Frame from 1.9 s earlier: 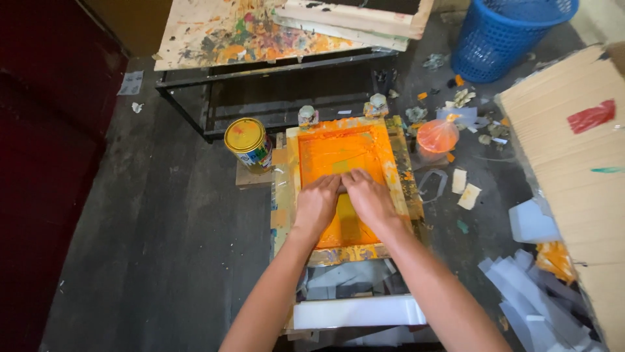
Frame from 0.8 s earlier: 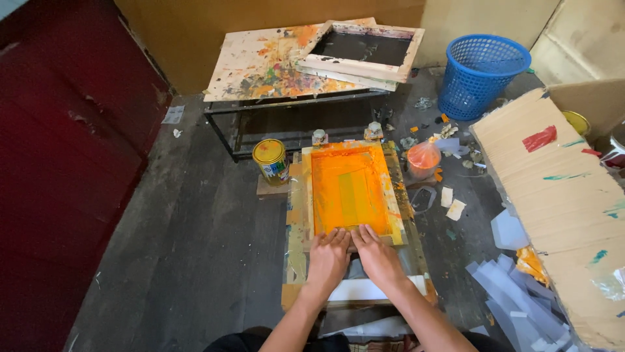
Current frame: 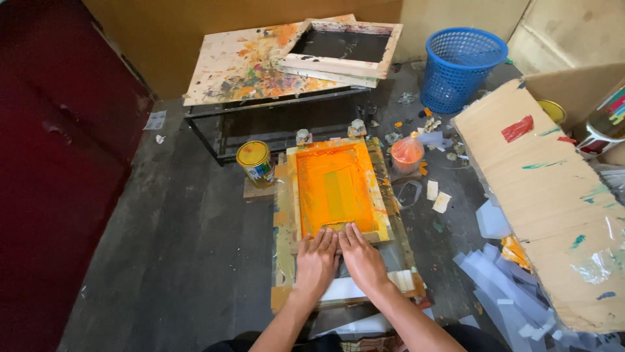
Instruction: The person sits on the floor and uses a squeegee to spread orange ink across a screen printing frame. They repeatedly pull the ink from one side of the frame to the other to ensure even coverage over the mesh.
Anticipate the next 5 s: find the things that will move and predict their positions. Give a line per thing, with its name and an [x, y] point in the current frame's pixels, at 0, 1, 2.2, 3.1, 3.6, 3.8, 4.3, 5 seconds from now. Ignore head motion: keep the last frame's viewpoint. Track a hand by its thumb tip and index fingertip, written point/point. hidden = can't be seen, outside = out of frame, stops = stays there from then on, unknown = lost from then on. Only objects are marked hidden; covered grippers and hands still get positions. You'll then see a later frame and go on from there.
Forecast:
wooden squeegee: [338, 242] [331, 183] [339, 230] [337, 242] [337, 241] [338, 242] [337, 241] [332, 196]
left hand: [333, 253]/[336, 233] [326, 184]/[328, 176] [331, 238]/[333, 231] [340, 259]/[336, 239] [339, 259]/[337, 238] [338, 258]/[337, 238] [334, 243]/[336, 232] [327, 195]/[327, 191]
right hand: [354, 255]/[342, 231] [339, 182]/[328, 174] [356, 231]/[340, 228] [353, 253]/[341, 237] [352, 252]/[341, 236] [352, 251]/[341, 236] [350, 245]/[340, 231] [342, 199]/[331, 187]

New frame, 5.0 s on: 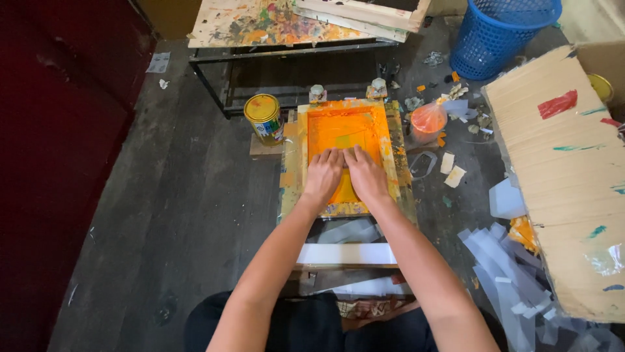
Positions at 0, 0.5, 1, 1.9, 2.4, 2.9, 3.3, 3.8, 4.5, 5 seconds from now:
wooden squeegee: [345, 161] [344, 146] [344, 167] [345, 211] [344, 210] [345, 209] [344, 197] [340, 140] [344, 177] [345, 207]
left hand: [339, 159]/[340, 155] [335, 147]/[338, 143] [332, 166]/[338, 166] [348, 222]/[344, 200] [344, 220]/[343, 201] [341, 215]/[344, 199] [338, 194]/[343, 187] [332, 138]/[336, 131] [334, 177]/[339, 179] [335, 208]/[334, 212]
right hand: [355, 165]/[344, 151] [352, 145]/[341, 133] [351, 163]/[343, 159] [356, 216]/[348, 199] [357, 215]/[347, 201] [357, 211]/[347, 199] [352, 196]/[345, 190] [346, 140]/[338, 132] [354, 176]/[343, 174] [355, 207]/[345, 200]

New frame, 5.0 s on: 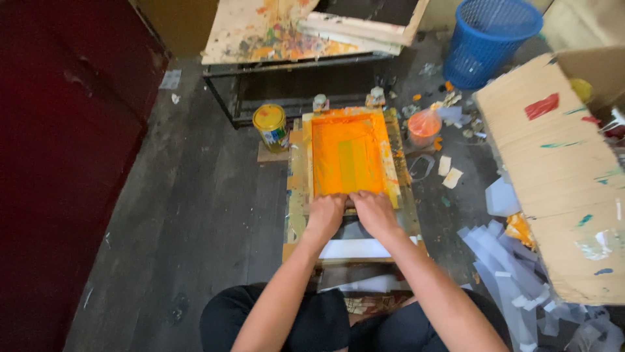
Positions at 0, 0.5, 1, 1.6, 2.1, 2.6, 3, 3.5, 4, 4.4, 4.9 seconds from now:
wooden squeegee: [350, 202] [348, 208] [349, 207] [348, 201] [348, 159] [343, 145] [348, 177] [353, 206] [350, 209] [350, 206] [350, 204]
left hand: [340, 204]/[339, 207] [350, 224]/[347, 202] [349, 223]/[347, 201] [349, 212]/[347, 193] [340, 156]/[344, 150] [336, 143]/[340, 140] [339, 181]/[341, 182] [348, 209]/[346, 206] [353, 221]/[349, 205] [354, 219]/[350, 202] [346, 210]/[349, 198]
right hand: [359, 202]/[349, 196] [356, 221]/[351, 202] [359, 220]/[352, 201] [358, 206]/[349, 194] [357, 160]/[346, 149] [350, 145]/[344, 138] [357, 176]/[350, 176] [365, 212]/[352, 198] [364, 220]/[352, 205] [362, 218]/[353, 204] [361, 210]/[352, 199]

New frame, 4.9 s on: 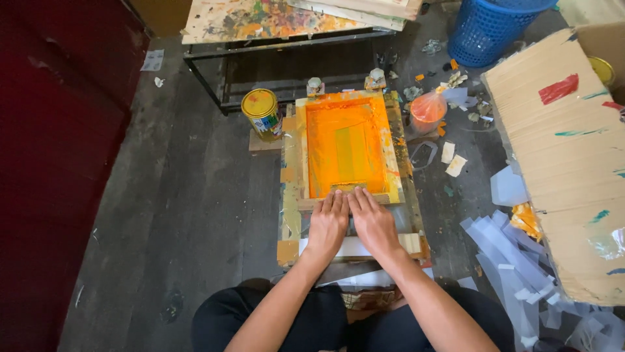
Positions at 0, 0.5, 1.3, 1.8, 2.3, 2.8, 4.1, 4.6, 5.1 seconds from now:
wooden squeegee: [347, 202] [343, 164] [343, 156] [348, 197] [345, 205] [346, 204] [348, 179] [343, 133] [345, 163]
left hand: [343, 209]/[346, 196] [335, 163]/[341, 154] [332, 155]/[336, 155] [334, 197]/[339, 198] [350, 222]/[343, 199] [348, 219]/[344, 197] [340, 180]/[345, 171] [334, 131]/[337, 123] [333, 163]/[338, 163]
right hand: [359, 210]/[349, 198] [355, 166]/[343, 152] [350, 155]/[343, 152] [359, 199]/[346, 189] [355, 221]/[347, 200] [361, 218]/[349, 201] [355, 176]/[349, 175] [350, 131]/[341, 126] [353, 161]/[347, 160]

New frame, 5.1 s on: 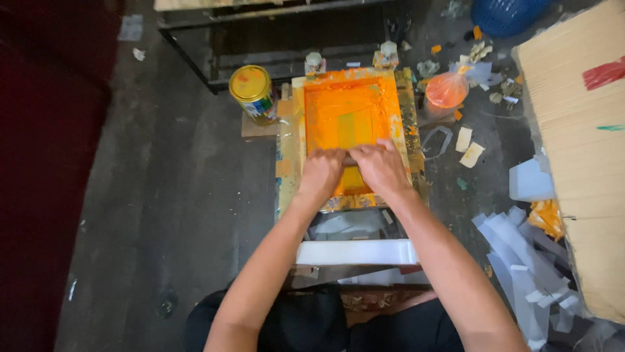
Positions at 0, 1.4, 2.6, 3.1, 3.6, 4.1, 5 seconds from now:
wooden squeegee: [350, 159] [349, 215] [347, 204] [341, 142] [342, 127] [349, 187] [348, 216]
left hand: [336, 159]/[342, 159] [351, 232]/[350, 208] [350, 218]/[348, 192] [334, 140]/[339, 130] [332, 126]/[336, 122] [330, 190]/[334, 193] [345, 229]/[347, 206]
right hand: [359, 158]/[351, 157] [357, 232]/[352, 205] [357, 211]/[350, 191] [349, 141]/[341, 130] [348, 124]/[343, 122] [359, 185]/[350, 183] [356, 237]/[351, 210]

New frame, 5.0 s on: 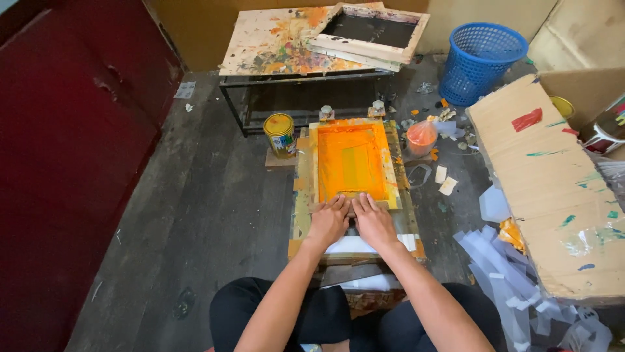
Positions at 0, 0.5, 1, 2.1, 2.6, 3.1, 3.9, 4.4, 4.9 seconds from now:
wooden squeegee: [351, 206] [350, 205] [349, 201] [345, 145] [346, 157] [350, 194] [349, 205] stops
left hand: [348, 218]/[350, 201] [347, 217]/[349, 201] [348, 215]/[348, 197] [339, 142]/[342, 137] [339, 156]/[342, 157] [342, 199]/[343, 200] [350, 219]/[348, 199] stops
right hand: [356, 220]/[353, 201] [357, 218]/[354, 200] [362, 210]/[353, 196] [353, 146]/[344, 137] [353, 156]/[346, 154] [361, 194]/[351, 191] [357, 218]/[352, 200] [360, 216]/[352, 201] [360, 210]/[352, 198]

